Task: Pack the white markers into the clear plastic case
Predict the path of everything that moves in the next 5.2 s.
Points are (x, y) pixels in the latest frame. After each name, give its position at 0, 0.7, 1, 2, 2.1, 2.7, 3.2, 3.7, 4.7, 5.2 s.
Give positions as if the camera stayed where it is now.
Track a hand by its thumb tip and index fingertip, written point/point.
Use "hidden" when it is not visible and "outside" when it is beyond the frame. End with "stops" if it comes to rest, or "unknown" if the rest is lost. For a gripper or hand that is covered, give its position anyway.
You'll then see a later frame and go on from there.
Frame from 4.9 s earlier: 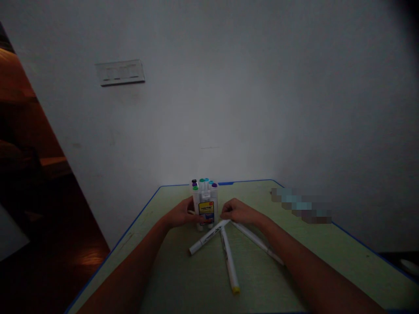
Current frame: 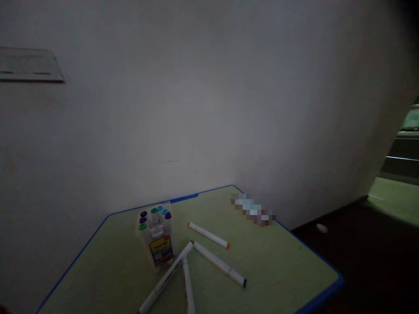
white marker with orange ends: (209, 235) (209, 235) (209, 235) (198, 224) (199, 222) (191, 203) (144, 218) (155, 204) (154, 215) (154, 216)

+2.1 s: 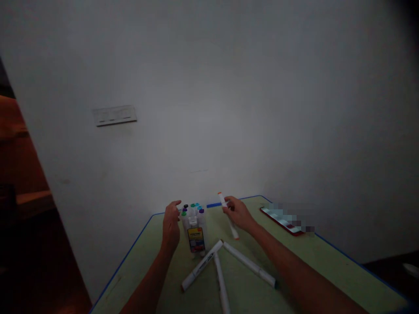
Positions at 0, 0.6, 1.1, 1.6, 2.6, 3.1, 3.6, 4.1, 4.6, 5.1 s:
white marker with orange ends: (228, 215) (221, 196) (190, 200) (196, 193) (195, 202) stops
left hand: (175, 207)/(181, 201) (189, 212)/(190, 205) (189, 213)/(192, 209) (186, 205)/(188, 202) (175, 207)/(171, 204) (171, 206)/(173, 206) (171, 206)/(173, 205) (171, 206)/(171, 204) (171, 206)/(171, 204) (172, 205)/(172, 200)
right hand: (224, 207)/(223, 202) (230, 186)/(239, 180) (196, 183)/(198, 181) (217, 180)/(221, 182) (218, 197)/(217, 199) (219, 195)/(220, 204) (219, 194)/(222, 206) (217, 196)/(220, 206) (217, 197)/(219, 203) (217, 198)/(217, 201)

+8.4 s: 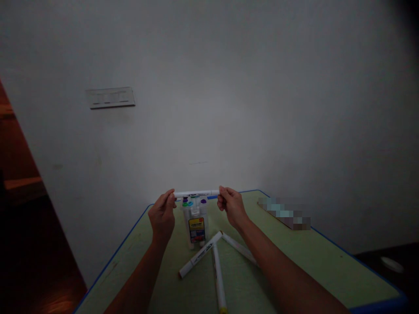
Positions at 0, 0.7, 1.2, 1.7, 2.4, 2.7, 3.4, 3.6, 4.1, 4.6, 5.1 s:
left hand: (172, 196)/(174, 191) (174, 196)/(173, 191) (173, 196)/(173, 195) (173, 196)/(173, 193) (172, 196)/(175, 193) (173, 197)/(175, 193) (173, 196)/(174, 194) (174, 197)/(174, 194) (175, 196)/(173, 196) (177, 184)/(175, 188) (181, 196)/(178, 197)

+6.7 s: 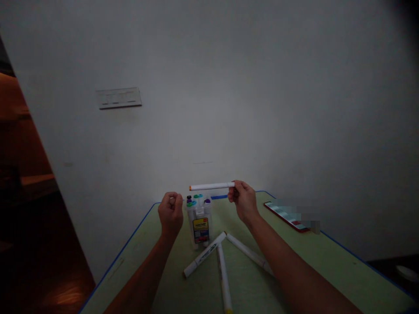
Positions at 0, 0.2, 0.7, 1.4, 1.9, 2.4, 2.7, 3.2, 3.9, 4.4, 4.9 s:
white marker with orange ends: (213, 186) (212, 186) (195, 212) (200, 213) stops
left hand: (181, 196)/(180, 201) (181, 197)/(181, 200) (189, 200)/(192, 204) (191, 200)/(196, 201) (191, 201)/(195, 201) (191, 201)/(195, 198) stops
right hand: (234, 182)/(233, 184) (235, 172)/(234, 177) (191, 194)/(192, 198) (204, 195)/(201, 196) (206, 197)/(203, 199) stops

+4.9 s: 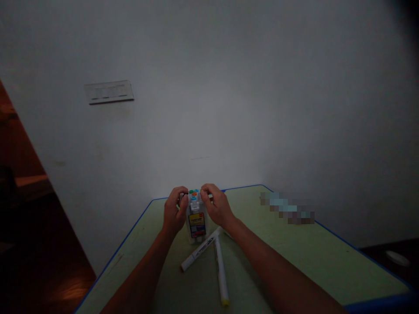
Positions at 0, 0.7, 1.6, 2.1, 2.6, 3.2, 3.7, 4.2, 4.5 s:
left hand: (186, 196)/(189, 194) (186, 196)/(190, 193) (185, 196)/(189, 193) (186, 196)/(190, 194) (186, 196)/(191, 195) (189, 196)/(191, 192) (197, 197)/(198, 199) (192, 197)/(193, 199) (194, 197)/(196, 197)

